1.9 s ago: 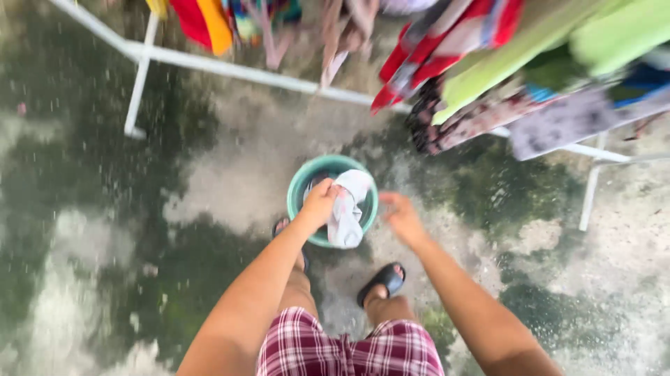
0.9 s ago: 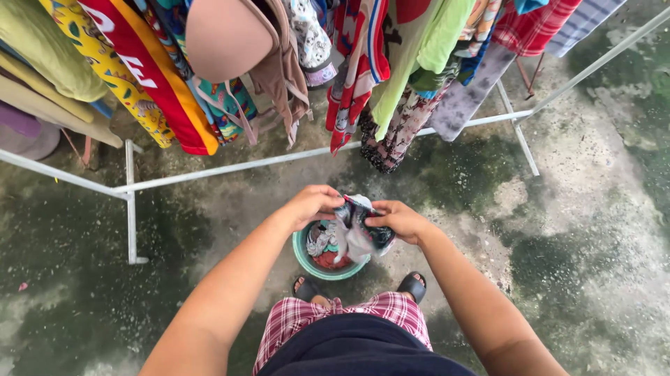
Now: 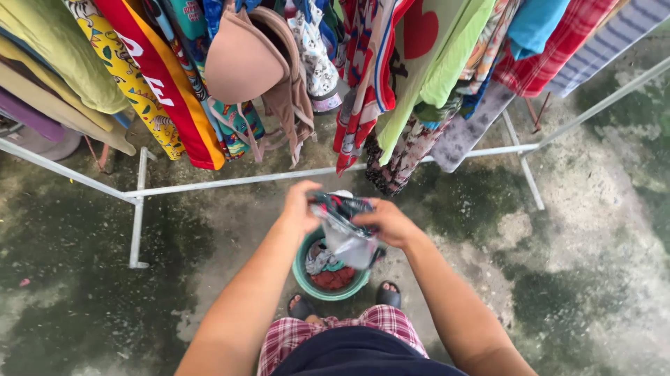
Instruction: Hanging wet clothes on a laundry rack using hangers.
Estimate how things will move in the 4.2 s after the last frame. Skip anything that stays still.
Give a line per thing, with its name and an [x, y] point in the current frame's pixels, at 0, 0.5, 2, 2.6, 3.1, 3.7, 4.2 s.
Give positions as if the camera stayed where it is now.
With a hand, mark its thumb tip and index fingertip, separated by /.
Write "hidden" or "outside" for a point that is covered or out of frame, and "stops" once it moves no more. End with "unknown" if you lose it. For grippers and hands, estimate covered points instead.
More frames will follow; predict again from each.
dark Spider-Man print shorts: [347, 228] [356, 216] [362, 190] [362, 197] [367, 216] [366, 217] [359, 214]
left hand: [312, 184]/[317, 189] [331, 224]/[319, 197] [290, 203]/[298, 189] [294, 207]/[300, 194] [300, 246]/[318, 212] [277, 245]/[281, 240] [278, 234]/[310, 186]
right hand: [357, 219]/[350, 207] [379, 200]/[357, 195] [433, 218]/[434, 196] [439, 229]/[416, 189] [447, 252]/[417, 218] [451, 256]/[448, 233] [436, 245]/[421, 218]

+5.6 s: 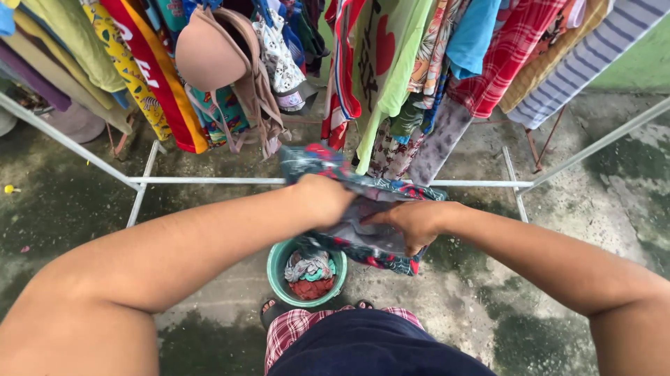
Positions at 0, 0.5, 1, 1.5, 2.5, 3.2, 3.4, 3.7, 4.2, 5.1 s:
dark Spider-Man print shorts: [361, 214] [369, 194] [365, 208] [370, 206] [457, 181] [547, 158] [587, 142] [663, 106] outside [642, 76]
left hand: [335, 210]/[346, 198] [352, 230]/[384, 192] [309, 231]/[348, 185] [311, 228]/[299, 214] [429, 103]/[451, 104] [549, 92]/[573, 95] [659, 68]/outside outside outside outside
right hand: [416, 260]/[363, 227] [358, 233]/[358, 213] [420, 217]/[417, 200] [444, 218]/[438, 204] [563, 154]/[595, 168] outside outside outside outside outside

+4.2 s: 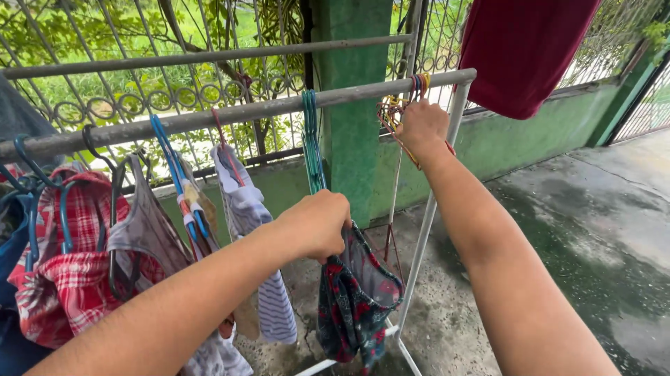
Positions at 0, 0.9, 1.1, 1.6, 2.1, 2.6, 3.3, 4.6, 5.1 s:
dark Spider-Man print shorts: [356, 298] [296, 301] [277, 319] outside outside outside outside outside outside
red plastic hanger: [431, 131] [395, 192] [317, 219] outside outside outside hidden hidden hidden
left hand: [328, 247]/[343, 230] [266, 266]/[276, 231] [231, 286]/[244, 246] outside outside outside outside outside outside
right hand: [402, 130]/[413, 121] [433, 187]/[407, 178] [377, 210]/[333, 190] outside outside outside unknown

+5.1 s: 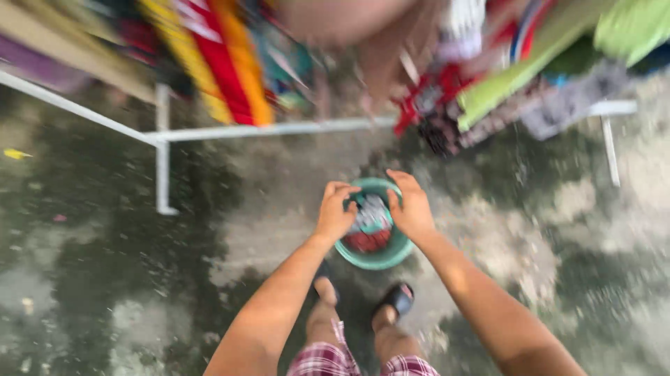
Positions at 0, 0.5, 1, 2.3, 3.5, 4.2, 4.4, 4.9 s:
white cartoon print shorts: [370, 212] [370, 212] [375, 225] [404, 227] [408, 185] [409, 220] [423, 205] [405, 188]
left hand: [354, 205]/[358, 190] [365, 244]/[364, 238] [371, 244]/[363, 225] [370, 212]/[382, 209] [395, 183]/[442, 175] [344, 164]/[372, 165] [395, 197]/[419, 195] [323, 162]/[332, 160]
right hand: [390, 192]/[388, 172] [392, 246]/[389, 237] [382, 233]/[383, 229] [462, 216]/[462, 200] [464, 225]/[452, 203] [502, 316]/[447, 274] [499, 251]/[492, 236] [511, 272]/[489, 229]

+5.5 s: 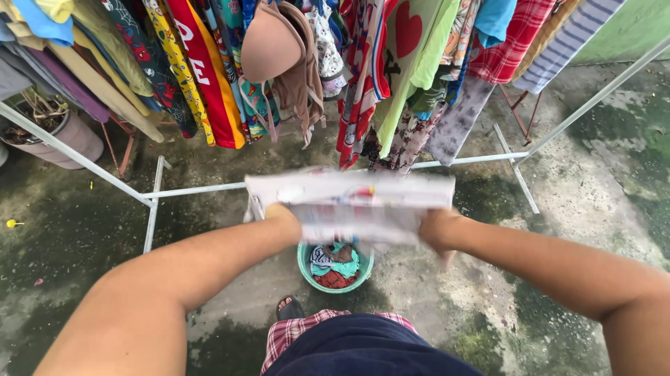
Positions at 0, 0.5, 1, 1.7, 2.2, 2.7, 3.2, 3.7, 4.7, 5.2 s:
white cartoon print shorts: [354, 207] [370, 224] [383, 214] [423, 181] [533, 140] [665, 91] [624, 83] [622, 81] [635, 84] [608, 63]
left hand: [311, 210]/[306, 215] [304, 253]/[303, 242] [308, 251]/[310, 223] [440, 89]/[402, 92] [535, 44]/[547, 43] outside [654, 33]/[669, 29] [650, 26]/[650, 23] outside/[667, 23] [631, 0]/outside
right hand: [450, 271]/[428, 231] [454, 286]/[443, 254] [453, 245]/[449, 226] [528, 172]/[523, 166] outside outside outside outside outside outside

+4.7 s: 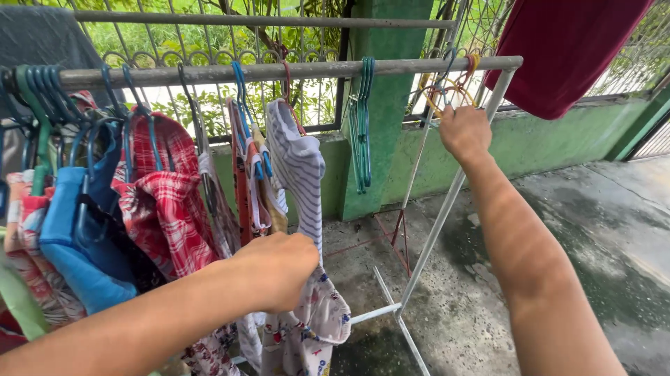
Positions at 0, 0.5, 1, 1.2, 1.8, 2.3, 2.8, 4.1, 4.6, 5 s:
white cartoon print shorts: [309, 324] [286, 298] [268, 305] [217, 339] outside outside outside outside outside hidden
blue plastic hanger: [448, 89] [450, 182] [322, 239] [259, 215] outside outside outside hidden hidden hidden
left hand: [277, 292]/[284, 280] [251, 256]/[263, 240] [274, 228]/[274, 228] [201, 200]/[200, 201] outside outside outside outside outside outside
right hand: [447, 103]/[455, 118] [529, 205]/[525, 231] [386, 239]/[391, 243] [270, 353]/[241, 297] outside outside outside unknown

